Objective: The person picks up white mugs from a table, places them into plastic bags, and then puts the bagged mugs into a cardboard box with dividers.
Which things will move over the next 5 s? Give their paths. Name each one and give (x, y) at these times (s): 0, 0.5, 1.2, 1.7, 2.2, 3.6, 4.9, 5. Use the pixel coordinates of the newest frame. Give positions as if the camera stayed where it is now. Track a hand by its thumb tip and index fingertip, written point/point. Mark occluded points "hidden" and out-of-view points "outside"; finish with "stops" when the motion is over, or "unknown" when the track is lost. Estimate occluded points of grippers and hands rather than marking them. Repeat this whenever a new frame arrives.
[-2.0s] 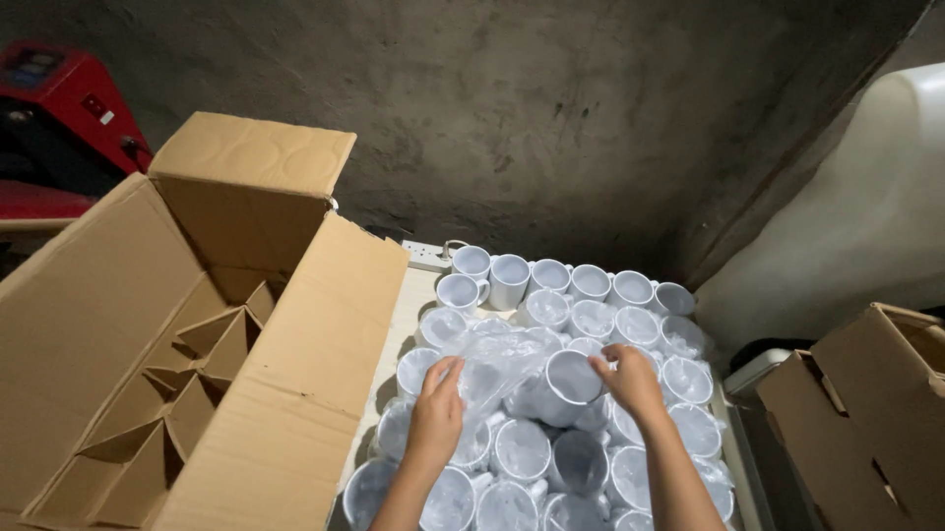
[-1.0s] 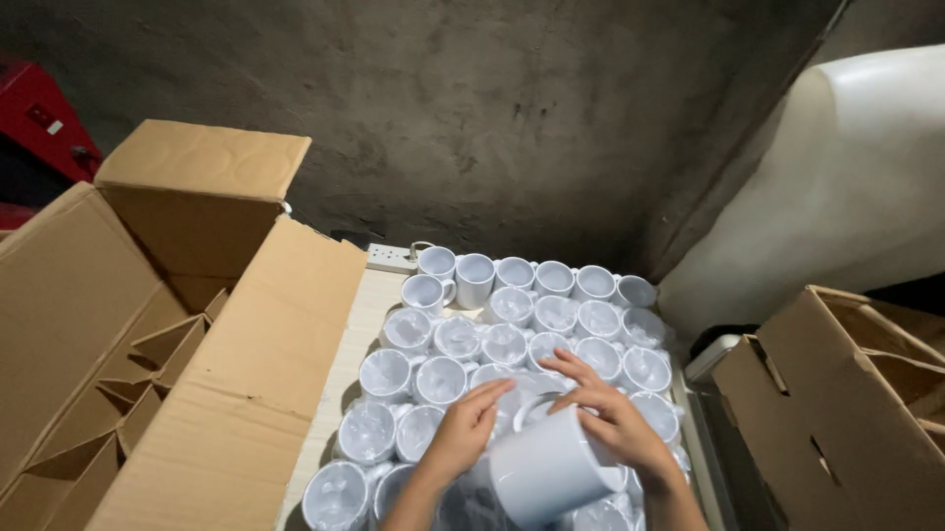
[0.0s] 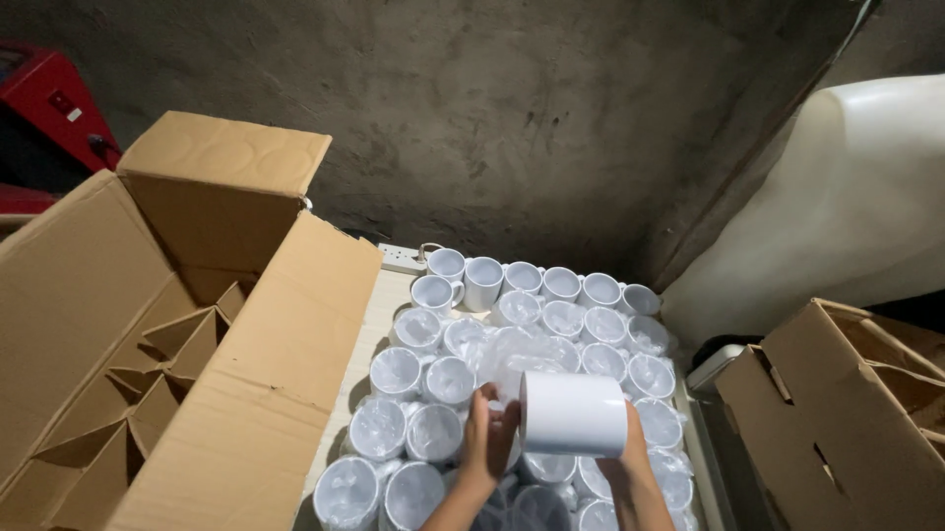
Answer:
white mug: (571, 414) (556, 404) (517, 398) (517, 396) (514, 392) (518, 403) (522, 387) (522, 386)
clear plastic bag: (520, 364) (509, 402) (511, 397) (521, 386) (536, 385) (515, 387) stops
left hand: (517, 408)/(497, 390) (503, 392)/(510, 397) (501, 382)/(493, 367) (533, 424)/(503, 358) (533, 417)/(502, 354) (515, 417)/(507, 429) (536, 403)/(525, 409) (536, 403)/(525, 404)
right hand: (598, 404)/(585, 394) (603, 396)/(597, 388) (535, 375)/(546, 389) (544, 376)/(551, 382) (566, 380)/(569, 391) (517, 427)/(543, 365) (535, 439)/(539, 396) (539, 426)/(536, 400)

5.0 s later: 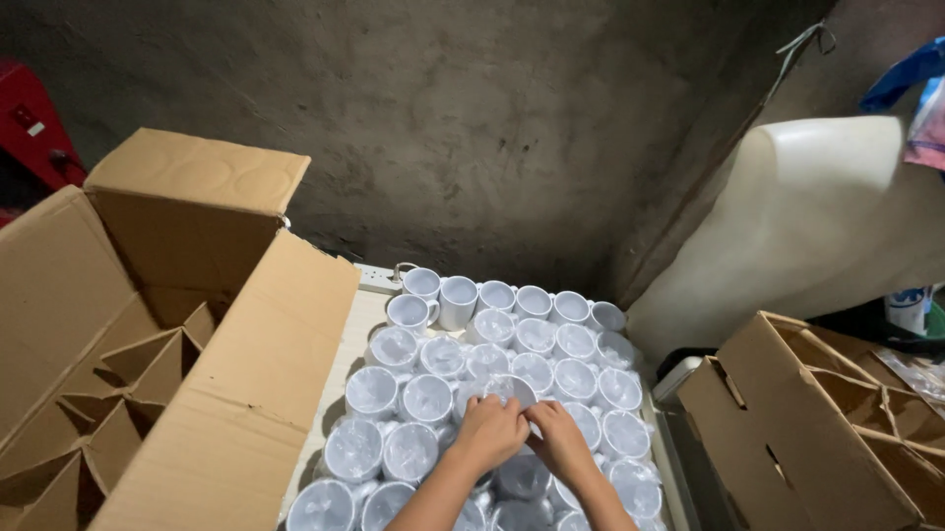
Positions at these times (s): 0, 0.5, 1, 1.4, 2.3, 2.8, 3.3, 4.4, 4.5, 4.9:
white mug: (506, 400) (508, 401) (507, 400) (503, 394) (515, 406) (508, 403) (505, 401) (488, 404) (487, 401) (486, 345)
clear plastic bag: (503, 400) (505, 399) (507, 400) (503, 394) (515, 409) (508, 406) (505, 401) (487, 407) (483, 403) (480, 346)
left hand: (521, 416)/(510, 418) (525, 433)/(512, 419) (530, 432)/(511, 428) (531, 429)/(509, 433) (496, 393)/(509, 369) (493, 389)/(506, 371) (498, 380)/(499, 373) (473, 397)/(475, 371) (460, 404)/(457, 378) (452, 420)/(443, 406)
right hand: (524, 439)/(521, 413) (517, 419)/(520, 423) (529, 401)/(528, 400) (502, 388)/(510, 366) (524, 390)/(525, 370) (510, 414)/(517, 413) (507, 412)/(512, 411) (504, 444)/(499, 372) (506, 440)/(498, 370) (501, 374)/(489, 313)

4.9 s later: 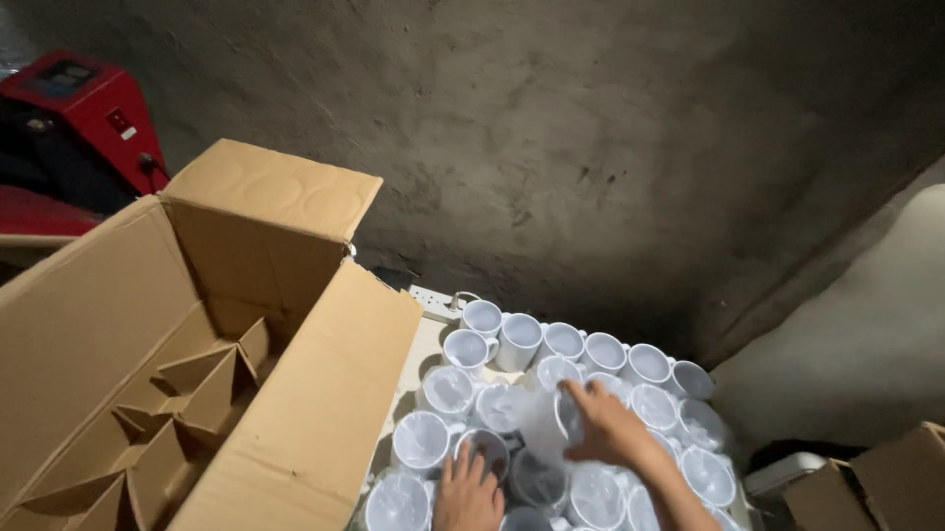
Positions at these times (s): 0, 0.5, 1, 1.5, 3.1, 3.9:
white mug: (552, 420) (515, 352) (514, 357) (510, 367) hidden (524, 371)
clear plastic bag: (545, 420) (509, 353) (510, 359) (508, 368) hidden (524, 371)
white mug: (465, 353) (465, 353) (465, 353) (465, 353) (484, 328) (585, 444)
left hand: (500, 494)/(492, 472) (509, 493)/(506, 466) (516, 487)/(507, 468) (513, 473)/(507, 470) unknown
right hand: (569, 463)/(559, 383) (530, 382)/(512, 325) (537, 384)/(498, 337) (533, 392)/(493, 353) (464, 339)/(485, 304) (564, 450)/(592, 410)

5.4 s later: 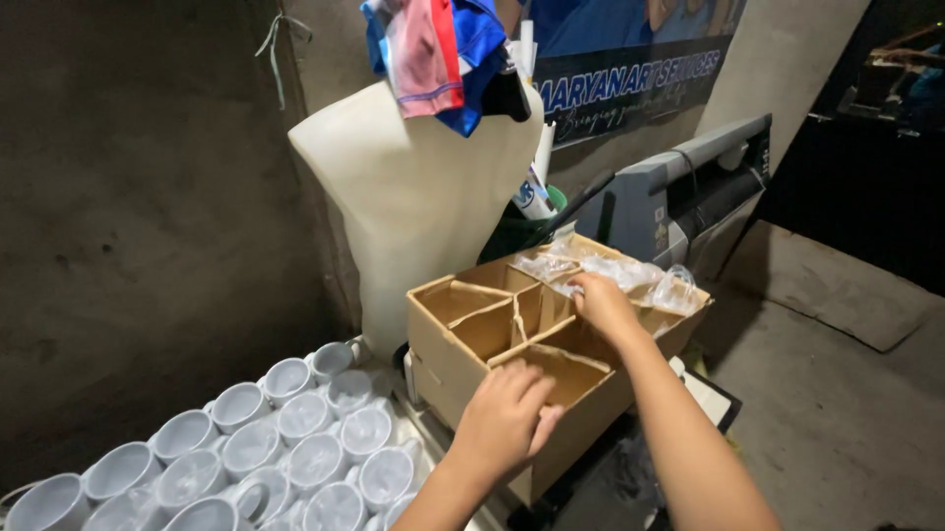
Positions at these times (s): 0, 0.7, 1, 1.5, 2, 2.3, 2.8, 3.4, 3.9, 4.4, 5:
white mug: (210, 519) (210, 519) (210, 519) (210, 519) (210, 519) (210, 519) (210, 519) (210, 519) (210, 519) (208, 530) (245, 509)
clear plastic bag: (558, 270) (557, 266) (504, 277) (302, 517) outside outside outside outside outside outside outside
left hand: (557, 412)/(549, 384) (555, 408)/(545, 403) (518, 369)/(487, 327) (280, 526)/(286, 502) outside outside outside outside outside outside outside
right hand: (574, 295)/(567, 281) (564, 268)/(567, 262) (548, 249)/(542, 244) (331, 479)/(328, 485) (273, 515)/(272, 522) outside outside outside outside (205, 518)/(219, 501) (236, 489)/(245, 480)

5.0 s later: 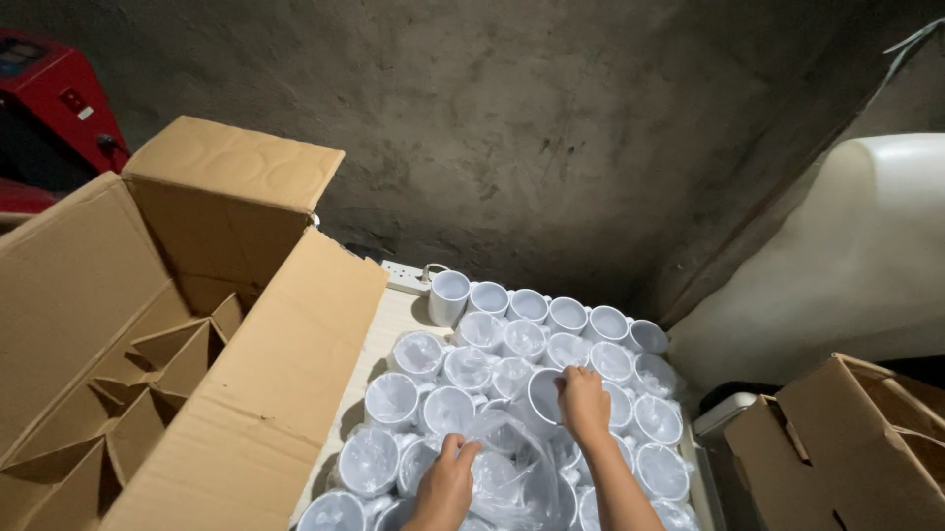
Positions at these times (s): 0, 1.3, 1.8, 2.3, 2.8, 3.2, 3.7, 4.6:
white mug: (551, 400) (553, 461) (521, 442) (527, 421) (532, 407) (529, 420) (516, 406) (521, 411)
clear plastic bag: (512, 465) (499, 477) (504, 484) (511, 427) (529, 416) (547, 434) (545, 415) (525, 404)
left hand: (466, 467)/(479, 448) (477, 475)/(480, 451) (483, 435)/(493, 414) (483, 404)/(504, 384) (529, 401)/(534, 379) (535, 481)/(543, 431) (532, 427)/(525, 419) (531, 447)/(524, 447)
right hand: (558, 381)/(564, 381) (582, 454)/(575, 437) (551, 424)/(547, 423) (544, 399)/(552, 401) (542, 399)/(548, 398) (583, 418)/(584, 407) (576, 416)/(567, 416) (552, 401)/(546, 410)

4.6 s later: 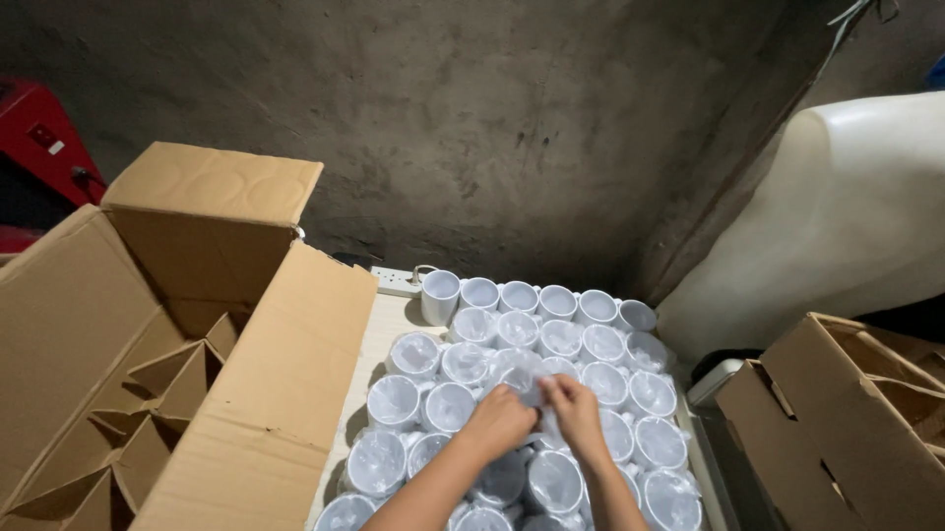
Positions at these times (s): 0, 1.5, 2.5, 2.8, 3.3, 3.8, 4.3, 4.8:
white mug: (518, 392) (508, 380) (419, 302) stops
clear plastic bag: (521, 385) (505, 381) (415, 300) stops
left hand: (532, 426)/(525, 426) (502, 388)/(494, 363) (421, 330)/(414, 312) (426, 331)/(415, 308) (430, 341)/(416, 311) (431, 342)/(417, 315) (431, 342)/(423, 320) (431, 344)/(424, 320)
right hand: (547, 379)/(542, 389) (513, 413)/(507, 348) (417, 325)/(411, 280) (416, 324)/(412, 285) (416, 320)/(410, 290) (415, 319)/(407, 299) (434, 308)/(429, 290) (418, 290)/(446, 258)

